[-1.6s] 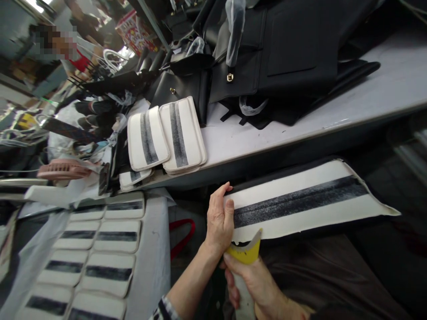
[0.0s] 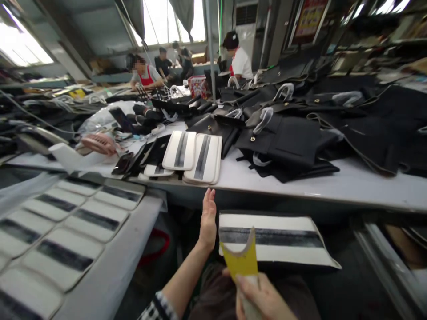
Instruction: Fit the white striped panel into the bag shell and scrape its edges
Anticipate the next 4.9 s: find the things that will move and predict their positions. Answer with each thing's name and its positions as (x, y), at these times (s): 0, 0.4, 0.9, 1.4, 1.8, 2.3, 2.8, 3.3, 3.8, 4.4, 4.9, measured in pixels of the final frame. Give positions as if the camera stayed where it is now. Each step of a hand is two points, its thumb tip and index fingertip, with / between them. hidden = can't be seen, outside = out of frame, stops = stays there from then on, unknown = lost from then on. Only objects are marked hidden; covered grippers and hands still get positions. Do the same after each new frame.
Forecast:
yellow scraper: (243, 267) (250, 177) (247, 173) stops
black bag shell with white striped panel: (274, 239) (266, 239) (271, 237) (273, 240) (268, 237) (267, 228) (260, 239) (278, 249) (284, 248) (282, 239) (285, 238)
left hand: (212, 207)/(211, 195) (214, 241)/(210, 226) (218, 216)/(222, 210) (218, 216)/(223, 213) (222, 214)/(225, 213) (223, 211)/(223, 211) (242, 213)/(240, 196) (327, 243)/(341, 244) (338, 255)/(339, 261) (331, 258)/(334, 263) (337, 257)/(338, 261)
right hand: (244, 267)/(233, 288) (248, 184)/(252, 176) (274, 195)/(273, 191) (305, 211)/(299, 214) (306, 206)/(294, 212) (310, 210)/(298, 210) (347, 250)/(325, 247) (351, 266)/(334, 250) (344, 264)/(330, 258) (340, 264)/(327, 259) (329, 265)/(325, 265)

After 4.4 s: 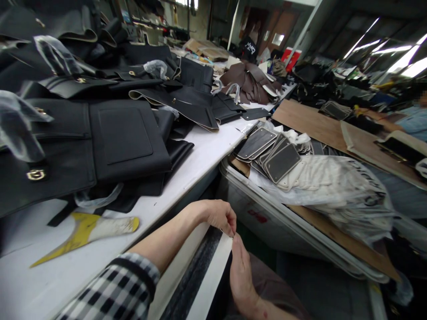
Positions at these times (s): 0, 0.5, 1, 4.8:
black bag shell with white striped panel: (193, 276) (191, 277) (187, 286) hidden
right hand: (236, 236)/(228, 230) (232, 239)/(230, 229) (238, 237)/(229, 229) (345, 129)/(331, 138)

